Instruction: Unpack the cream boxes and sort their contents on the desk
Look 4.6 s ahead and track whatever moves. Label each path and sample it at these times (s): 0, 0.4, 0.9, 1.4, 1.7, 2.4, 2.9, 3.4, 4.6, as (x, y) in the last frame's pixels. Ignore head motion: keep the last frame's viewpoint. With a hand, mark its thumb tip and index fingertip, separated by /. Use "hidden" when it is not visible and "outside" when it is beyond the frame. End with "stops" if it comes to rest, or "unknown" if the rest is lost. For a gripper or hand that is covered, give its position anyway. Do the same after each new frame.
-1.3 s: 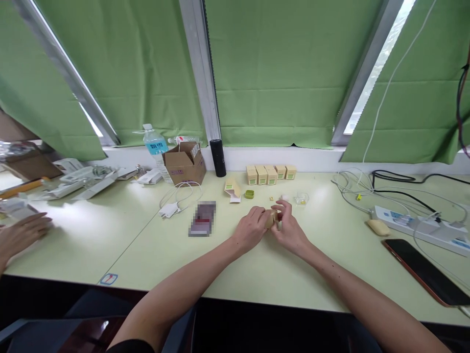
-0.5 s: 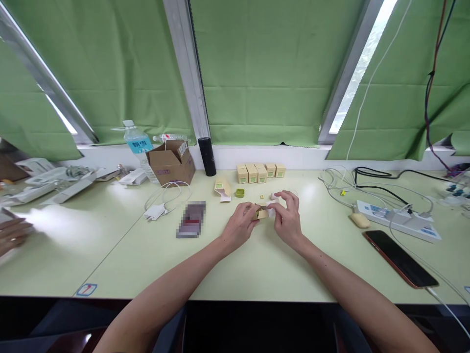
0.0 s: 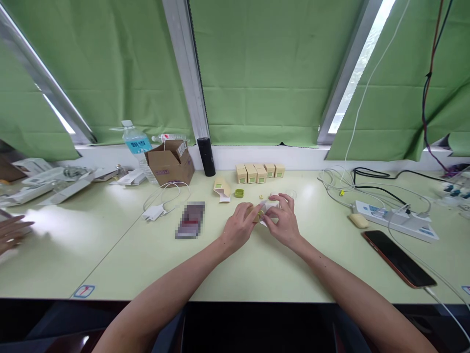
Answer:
cream cardboard box: (258, 213) (256, 211) (249, 208) (246, 202) (247, 200) (257, 208) (250, 195) stops
green plastic case: (261, 214) (263, 211) (275, 203) (269, 214) (269, 216) (269, 216) (269, 216) hidden hidden
clear plastic bag with yellow bits: hidden hidden (272, 206) (268, 217) (269, 218) hidden hidden hidden hidden
left hand: (253, 219)/(262, 204) (250, 219)/(261, 204) (243, 216)/(248, 199) (246, 207)/(239, 194) (242, 200)/(248, 198) (247, 204)/(254, 200) (246, 206)/(241, 191) (249, 209)/(242, 194) (246, 208)/(242, 195)
right hand: (263, 214)/(266, 220) (266, 209)/(267, 214) (279, 197)/(282, 201) (272, 211)/(270, 212) (273, 207)/(269, 201) (263, 207)/(257, 204) (256, 193)/(253, 189) (255, 198)/(251, 194) (258, 195)/(261, 195)

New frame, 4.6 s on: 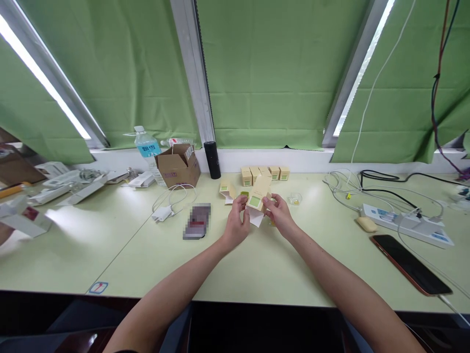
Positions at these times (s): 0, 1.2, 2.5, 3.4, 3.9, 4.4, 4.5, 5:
cream cardboard box: (257, 199) (254, 199) (217, 189) stops
green plastic case: hidden hidden hidden (271, 216) (270, 217) (272, 213) (269, 216) (252, 203)
left hand: (251, 210)/(247, 198) (253, 205)/(250, 203) (215, 187)/(211, 189) (267, 225)/(266, 210) (271, 227)/(268, 219) (270, 224)/(269, 206) (269, 223)/(270, 211) (254, 206)/(249, 199)
right hand: (263, 197)/(266, 197) (259, 202)/(259, 199) (266, 224)/(262, 217) (275, 216)/(273, 214) (274, 213)/(272, 214) (276, 207)/(277, 211) (274, 208)/(274, 211) (284, 214)/(278, 217)

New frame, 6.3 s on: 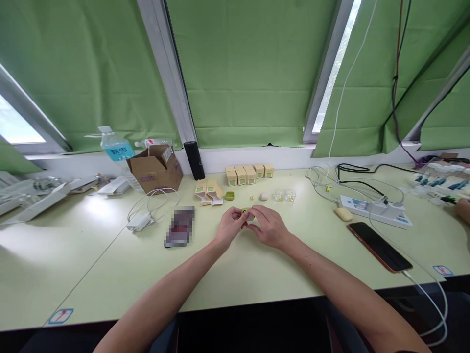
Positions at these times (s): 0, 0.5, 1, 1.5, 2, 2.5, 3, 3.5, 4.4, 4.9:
small white rounded insert: hidden (251, 218) (252, 217) (252, 215) (254, 213) (276, 189) (264, 189) (257, 189) (258, 196) (257, 194)
left hand: (251, 210)/(244, 216) (251, 213)/(249, 211) (251, 216)/(250, 213) (248, 215)/(251, 214) (251, 221)/(251, 212) (245, 215)/(243, 205) stops
right hand: (249, 223)/(247, 213) (254, 221)/(247, 214) (254, 221)/(248, 215) (254, 218)/(250, 214) (254, 217)/(250, 213) (274, 193)/(275, 185) (264, 197)/(263, 193) (258, 197)/(257, 192) (271, 199)/(265, 193) (258, 198)/(255, 191)

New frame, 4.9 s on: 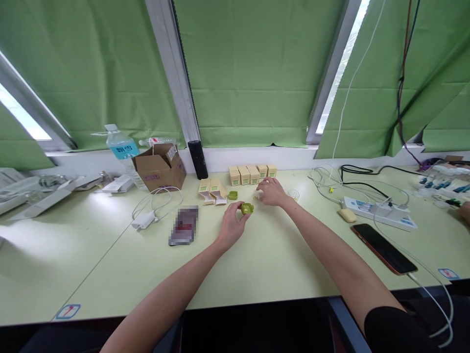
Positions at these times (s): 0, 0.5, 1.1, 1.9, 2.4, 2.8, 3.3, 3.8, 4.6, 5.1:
green plastic case: (247, 208) (247, 209) (249, 209) (255, 210) (254, 211) (255, 211) (254, 213) (254, 211) (252, 215) (232, 197)
small yellow plastic piece: hidden hidden hidden (250, 211) (250, 211) (249, 212) (249, 212) (249, 210) (250, 213) (253, 198)
left hand: (247, 214)/(245, 205) (247, 215)/(246, 205) (250, 216)/(248, 204) (249, 208)/(248, 218) (250, 210)/(249, 219) (251, 211)/(248, 218) (251, 211)/(246, 217) (250, 211)/(248, 216) (253, 215)/(257, 211) (237, 202)/(228, 194)
right hand: (261, 198)/(258, 191) (253, 198)/(252, 196) (255, 209)/(250, 210) (255, 218)/(250, 204) (255, 219)/(248, 204) (255, 219)/(248, 205) (254, 218)/(247, 204) (254, 217)/(249, 206) (255, 214)/(250, 216) (256, 197)/(253, 199)

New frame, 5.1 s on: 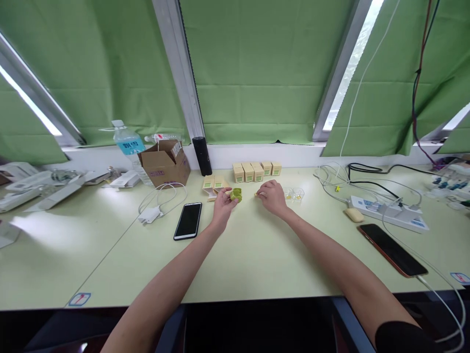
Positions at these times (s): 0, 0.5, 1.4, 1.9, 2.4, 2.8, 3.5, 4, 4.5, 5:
green plastic case: (236, 194) (238, 192) (246, 191) stops
cream cardboard box: (258, 172) (258, 172) (258, 172) (258, 172) (258, 172) (258, 172) (258, 172) (258, 172) (258, 173) (258, 182)
left hand: (241, 199)/(232, 191) (240, 197)/(236, 190) (244, 198)/(246, 188) (241, 197)/(246, 185) (238, 196)/(243, 184) (232, 196)/(239, 185) (239, 209)/(247, 201) (244, 227)/(251, 229) (245, 225)/(253, 226) (240, 217)/(245, 205)
right hand: (259, 194)/(256, 197) (257, 194)/(254, 193) (261, 221)/(256, 223) (261, 221)/(257, 223) (261, 221)/(257, 222) (261, 221)/(257, 223) (265, 213)/(260, 212) (269, 179)/(265, 172) (256, 176)/(260, 172) (263, 187)/(262, 172)

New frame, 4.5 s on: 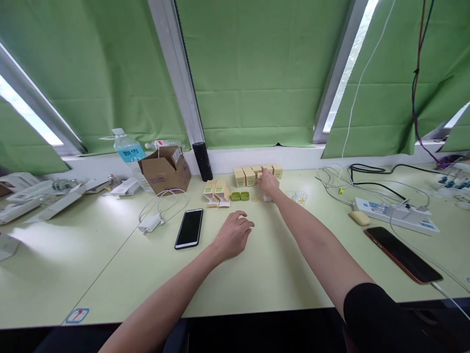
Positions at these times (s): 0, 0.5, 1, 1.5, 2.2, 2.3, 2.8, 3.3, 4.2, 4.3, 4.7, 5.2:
cream cardboard box: (259, 176) (260, 186) (263, 218) (261, 218) (264, 225) (264, 225) (261, 221) (258, 221) (260, 220) (260, 221) (262, 220) (266, 223)
left hand: (248, 231)/(256, 231) (243, 222)/(247, 210) (260, 226)/(258, 211) (261, 227)/(256, 212) (259, 229)/(267, 218) (258, 229)/(267, 219) (258, 228)/(263, 212) (256, 217)/(257, 207) (261, 228)/(261, 214) (261, 229)/(262, 213) (261, 228)/(262, 207) (258, 227)/(271, 215)
right hand: (257, 179)/(262, 175) (265, 191)/(263, 175) (273, 225)/(264, 203) (265, 223)/(265, 209) (265, 226)/(263, 209) (266, 228)/(263, 208) (271, 220)/(272, 202) (266, 221)/(263, 206) (270, 219)/(263, 214) (271, 218)/(265, 214) (271, 218)/(268, 222) (267, 221)/(267, 226)

